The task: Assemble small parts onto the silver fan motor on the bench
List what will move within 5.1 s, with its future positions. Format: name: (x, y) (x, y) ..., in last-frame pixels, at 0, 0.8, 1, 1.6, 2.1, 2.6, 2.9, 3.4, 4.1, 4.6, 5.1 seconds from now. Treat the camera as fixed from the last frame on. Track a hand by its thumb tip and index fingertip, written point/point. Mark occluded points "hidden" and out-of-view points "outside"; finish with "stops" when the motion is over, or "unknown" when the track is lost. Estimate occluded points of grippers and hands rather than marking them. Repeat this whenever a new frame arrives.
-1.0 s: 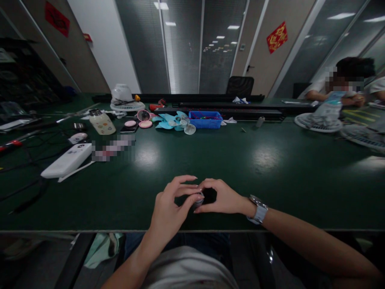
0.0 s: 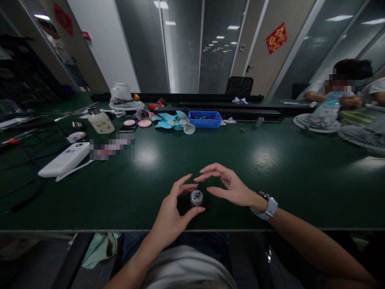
left hand: (201, 207)/(192, 177) (202, 206)/(194, 181) (203, 206)/(194, 182) (202, 206)/(198, 182) (203, 208)/(201, 190) (202, 208)/(200, 190) (202, 208)/(200, 191) (201, 207)/(200, 187) stops
right hand: (205, 192)/(199, 175) (198, 198)/(194, 187) (195, 200)/(194, 190) (214, 197)/(210, 188) (202, 195)/(199, 186) (197, 201)/(192, 192) (198, 197)/(193, 192) (197, 198)/(188, 186) (197, 198)/(193, 188) (196, 202)/(192, 193) (212, 191)/(208, 183)

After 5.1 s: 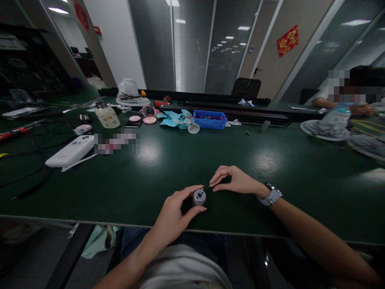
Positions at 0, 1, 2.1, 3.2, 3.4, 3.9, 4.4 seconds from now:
right hand: (215, 192)/(211, 184) (198, 195)/(195, 192) (202, 213)/(193, 192) (202, 207)/(197, 196) (203, 202)/(195, 192) (202, 200)/(199, 194) (211, 183)/(209, 181)

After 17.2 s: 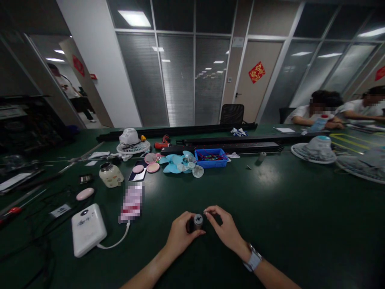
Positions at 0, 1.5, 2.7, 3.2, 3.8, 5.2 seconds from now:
small silver cylindrical fan motor: (198, 222) (200, 224) (203, 230) stops
left hand: (205, 231)/(199, 220) (198, 236)/(203, 218) (204, 227)/(207, 225) (203, 227)/(206, 226) (186, 215)/(188, 211) (201, 229)/(204, 226)
right hand: (208, 213)/(204, 212) (203, 228)/(201, 222) (202, 235)/(201, 226) (200, 245)/(200, 225) (200, 245)/(198, 222) (197, 244)/(198, 225)

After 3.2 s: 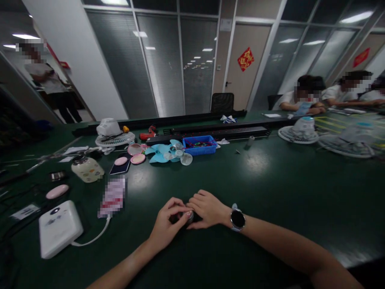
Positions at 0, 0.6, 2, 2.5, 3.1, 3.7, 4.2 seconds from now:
left hand: (188, 212)/(192, 211) (171, 203)/(174, 198) (186, 214)/(189, 211) (189, 213)/(192, 212) (188, 213)/(195, 208) (190, 211)/(186, 217) (189, 213)/(194, 209)
right hand: (186, 230)/(188, 211) (187, 230)/(185, 209) (184, 230)/(185, 211) (184, 231)/(186, 212) (189, 223)/(187, 216) stops

